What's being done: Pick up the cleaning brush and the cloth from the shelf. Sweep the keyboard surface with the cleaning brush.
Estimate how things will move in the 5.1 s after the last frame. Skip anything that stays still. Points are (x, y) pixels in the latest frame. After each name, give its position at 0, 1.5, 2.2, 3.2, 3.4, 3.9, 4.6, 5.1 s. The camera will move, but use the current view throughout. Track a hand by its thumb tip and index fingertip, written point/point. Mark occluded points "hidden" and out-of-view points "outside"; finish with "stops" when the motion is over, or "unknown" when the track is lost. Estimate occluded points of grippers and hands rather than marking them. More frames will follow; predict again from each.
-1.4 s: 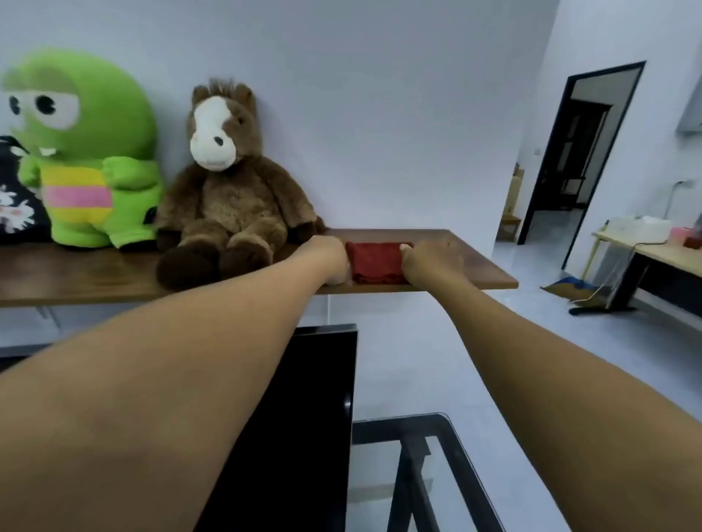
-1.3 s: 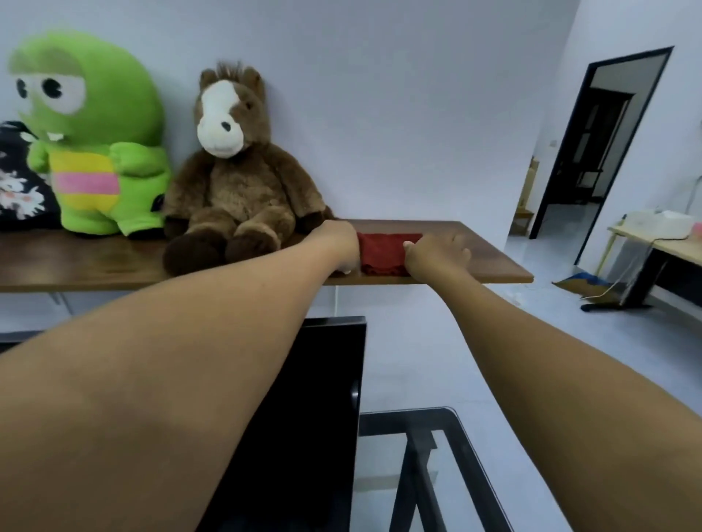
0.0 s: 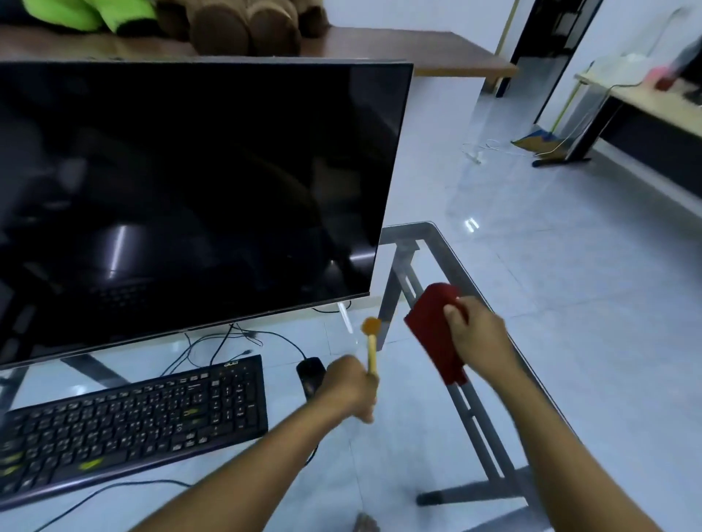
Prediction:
red cloth: (437, 329) (399, 378) stops
yellow-handled cleaning brush: (372, 349) (279, 348) (75, 380) (40, 422) (29, 461) (23, 462) (11, 409) (4, 421)
left hand: (376, 382)/(372, 392) (223, 393)/(226, 386) outside/(26, 403) outside/(11, 408) outside/(13, 408) outside/(12, 407) outside/(11, 408) outside/(12, 406)
right hand: (451, 306)/(451, 309) (293, 358)/(296, 358) (83, 375)/(116, 353) (48, 422)/(33, 424) (34, 448)/(30, 450) (36, 437)/(35, 442) (23, 394)/(22, 396) (17, 407)/(10, 409)

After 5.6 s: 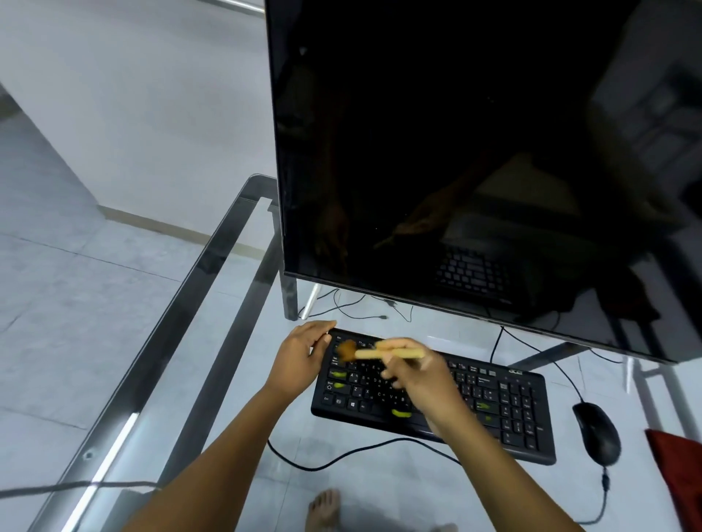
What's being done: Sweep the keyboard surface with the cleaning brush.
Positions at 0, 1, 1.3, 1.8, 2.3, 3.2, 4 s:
yellow-handled cleaning brush: (380, 353) (396, 371) (388, 389) (335, 416) (396, 384) (431, 347) (436, 372)
right hand: (389, 352)/(380, 347) (404, 362)/(398, 364) (391, 379)/(387, 384) (325, 412)/(322, 417) (402, 374)/(398, 378) (437, 345)/(431, 348) (448, 359)/(444, 363)

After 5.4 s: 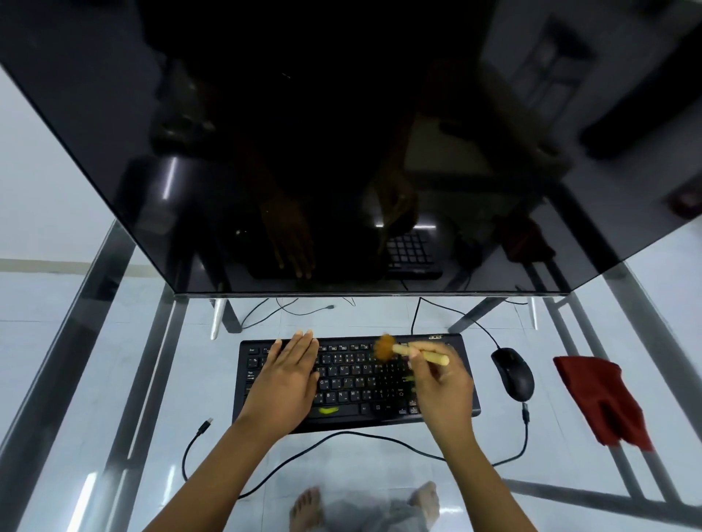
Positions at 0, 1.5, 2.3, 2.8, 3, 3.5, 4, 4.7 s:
yellow-handled cleaning brush: (410, 352) (421, 334) (466, 338) (484, 335) (488, 339) (502, 363) (494, 382) (466, 399)
left hand: (312, 375)/(312, 345) (369, 394)/(357, 334) (399, 407)/(381, 332) (408, 410)/(392, 333) stops
right hand: (412, 352)/(407, 351) (422, 330)/(417, 332) (468, 335)/(464, 336) (491, 328)/(487, 332) (495, 332)/(490, 335) (503, 361)/(496, 362) (495, 374)/(491, 381) (475, 387)/(471, 393)

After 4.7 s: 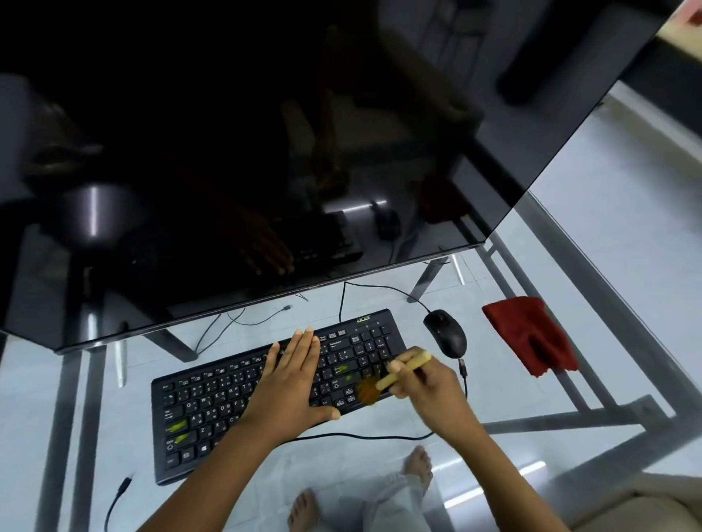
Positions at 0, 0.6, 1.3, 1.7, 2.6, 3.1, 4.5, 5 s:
yellow-handled cleaning brush: (393, 376) (394, 377) (415, 314) (384, 312) (423, 337) (428, 332) (392, 359) (327, 356)
left hand: (344, 404)/(316, 329) (344, 408)/(316, 329) (344, 407)/(314, 328) (344, 407)/(313, 328) (345, 407)/(316, 327) (344, 407)/(316, 328) (277, 418)/(214, 367) (214, 459)/(145, 425)
right hand: (399, 362)/(397, 369) (390, 361)/(391, 371) (420, 301)/(414, 309) (382, 301)/(379, 309) (423, 327)/(420, 334) (425, 328)/(418, 331) (394, 352)/(391, 358) (331, 345)/(328, 351)

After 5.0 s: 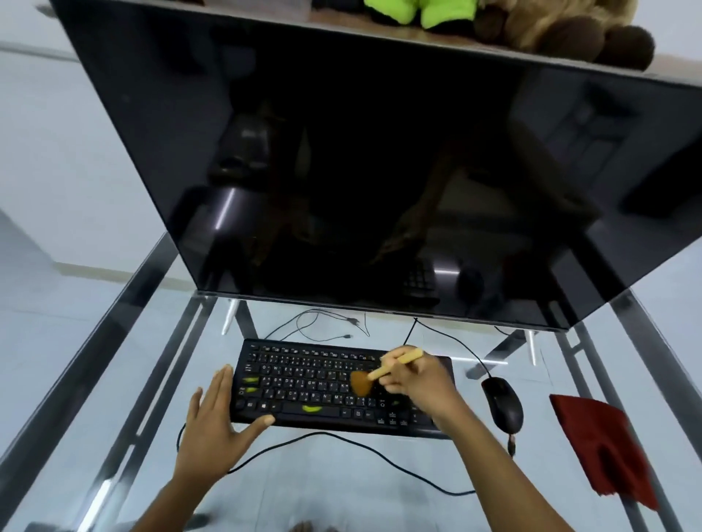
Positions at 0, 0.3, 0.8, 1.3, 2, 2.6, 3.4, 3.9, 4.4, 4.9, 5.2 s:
yellow-handled cleaning brush: (385, 370) (368, 359) (362, 355) (307, 363) (276, 381) (294, 362) (260, 349) (281, 349) (277, 393) (306, 360) (287, 391)
right hand: (392, 361)/(387, 366) (368, 348)/(363, 353) (364, 347)/(359, 356) (306, 348)/(306, 355) (276, 371)/(272, 379) (295, 349)/(292, 355) (260, 335)/(258, 342) (282, 340)/(279, 347) (276, 380)/(274, 387) (311, 345)/(308, 349) (284, 391)/(279, 392)

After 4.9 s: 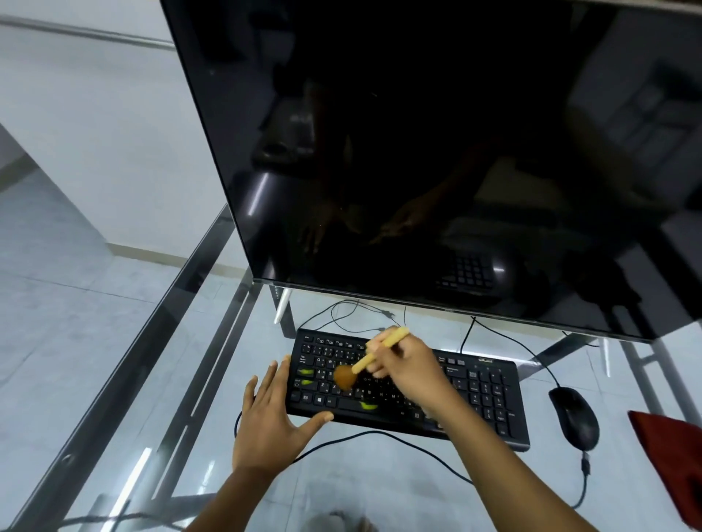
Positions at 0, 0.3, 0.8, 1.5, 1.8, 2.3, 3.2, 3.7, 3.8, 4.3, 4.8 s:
yellow-handled cleaning brush: (370, 358) (353, 389) (356, 388) (381, 355) (421, 345) (446, 361) (462, 424) (456, 361) (467, 353) (501, 369) (520, 391)
left hand: (331, 413)/(287, 356) (331, 413)/(289, 356) (330, 412)/(289, 356) (331, 415)/(290, 358) (332, 414)/(290, 356) (376, 419)/(345, 339) (406, 432)/(385, 343) (419, 430)/(398, 338) (424, 428)/(403, 340) (463, 439)/(450, 353) (461, 447)/(445, 354)
right hand: (374, 342)/(371, 346) (349, 389)/(344, 390) (361, 384)/(356, 388) (385, 347)/(380, 348) (423, 336)/(419, 340) (443, 362)/(434, 357) (456, 426)/(447, 425) (462, 349)/(458, 353) (469, 347)/(465, 351) (506, 364)/(501, 367) (528, 380)/(523, 385)

